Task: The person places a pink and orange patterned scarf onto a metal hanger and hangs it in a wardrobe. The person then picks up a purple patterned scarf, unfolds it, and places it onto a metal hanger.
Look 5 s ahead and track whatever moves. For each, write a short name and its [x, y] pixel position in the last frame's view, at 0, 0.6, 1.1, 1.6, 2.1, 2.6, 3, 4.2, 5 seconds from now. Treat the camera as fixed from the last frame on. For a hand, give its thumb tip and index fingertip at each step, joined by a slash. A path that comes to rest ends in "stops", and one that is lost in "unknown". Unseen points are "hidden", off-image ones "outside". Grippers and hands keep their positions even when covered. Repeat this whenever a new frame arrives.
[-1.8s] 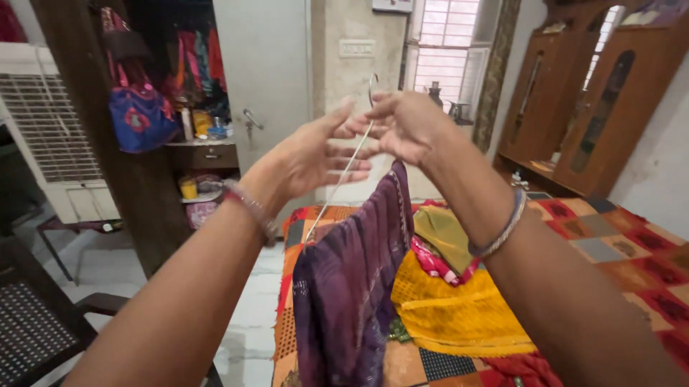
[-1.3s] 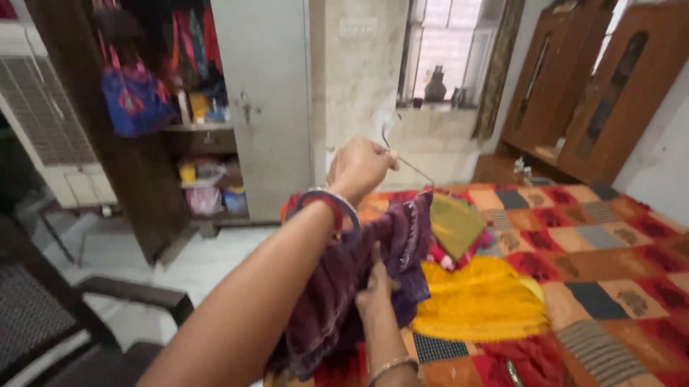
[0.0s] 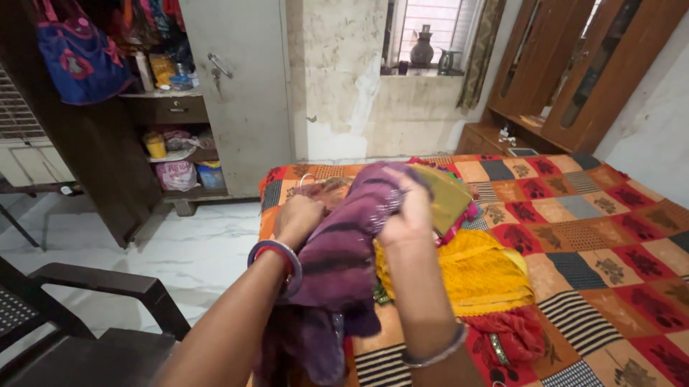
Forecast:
purple patterned scarf: [339, 258] [377, 281] [379, 282] [379, 279] [395, 253] [426, 240] [450, 299] outside [403, 384]
metal wire hanger: [308, 202] [323, 195] [352, 225] hidden hidden hidden hidden hidden hidden
left hand: [323, 210]/[316, 213] [338, 194]/[329, 199] [372, 224]/[363, 241] [358, 305]/[369, 293] [364, 290]/[353, 283] [324, 235]/[323, 220] [342, 232]/[360, 218] outside/[340, 354] [341, 374]/[342, 359]
right hand: [388, 174]/[383, 172] [435, 211]/[426, 208] [426, 191]/[417, 187] [426, 187]/[421, 181] [463, 133]/[454, 125] [585, 153]/[569, 139] [641, 335]/[623, 311] [386, 356]/[381, 336] [352, 377]/[377, 349]

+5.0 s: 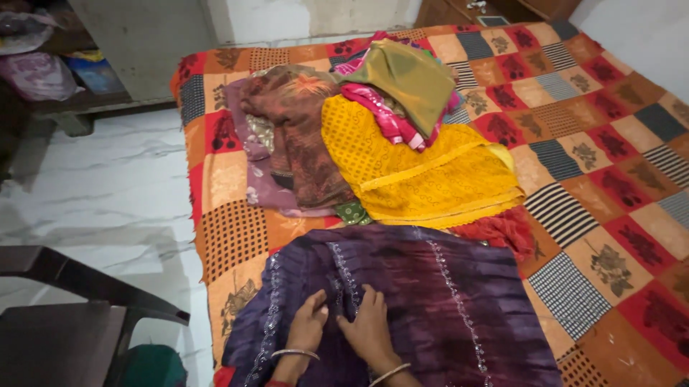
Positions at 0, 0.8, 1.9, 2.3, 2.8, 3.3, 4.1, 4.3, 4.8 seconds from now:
purple patterned scarf: [393, 312] [390, 315] [381, 312] [381, 308] [384, 302] [397, 309] [406, 304] [407, 311] [402, 326]
left hand: [325, 310]/[323, 293] [322, 287]/[324, 286] [320, 288]/[299, 250] [313, 305]/[291, 270] [331, 308]/[298, 268] [307, 280]/[299, 260] [322, 317]/[304, 297] [319, 314]/[296, 293] [288, 349]/[271, 339]
right hand: [340, 318]/[364, 284] [347, 327]/[354, 298] [323, 353]/[329, 325] [332, 273]/[322, 230] [342, 281]/[323, 268] [346, 265]/[354, 225] [347, 341]/[342, 319] [325, 353]/[334, 315] outside/[309, 361]

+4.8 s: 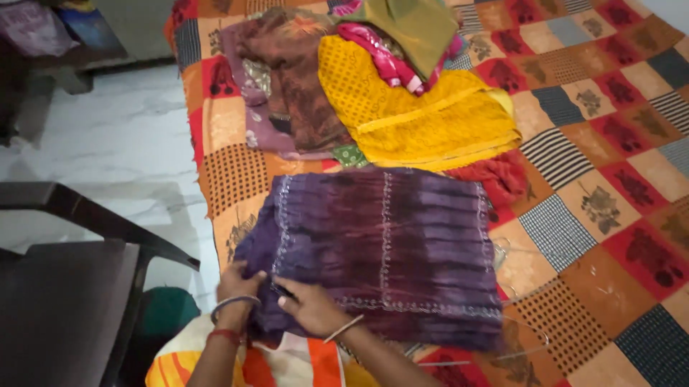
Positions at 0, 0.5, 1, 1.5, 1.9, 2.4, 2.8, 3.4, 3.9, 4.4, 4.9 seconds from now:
purple patterned scarf: [371, 256] [361, 263] [361, 257] [359, 259] [364, 258] [364, 259] [365, 258] [368, 257] [365, 256] [359, 260] [357, 263]
left hand: [265, 271]/[251, 263] [359, 311]/[363, 291] [416, 319]/[420, 301] [438, 338]/[446, 323] [428, 341]/[435, 315] [419, 339]/[438, 312] [406, 337]/[415, 318] [305, 320]/[306, 293] [274, 325]/[254, 296] [256, 322]/[235, 303] [248, 317]/[234, 298]
right hand: [281, 302]/[281, 277] [432, 298]/[427, 284] [484, 317]/[486, 298] [480, 318]/[485, 314] [479, 322]/[490, 307] [486, 325]/[489, 321] [489, 331]/[491, 323] [350, 303]/[344, 296] [299, 306]/[297, 290] [275, 295]/[279, 288] [259, 303]/[260, 297]

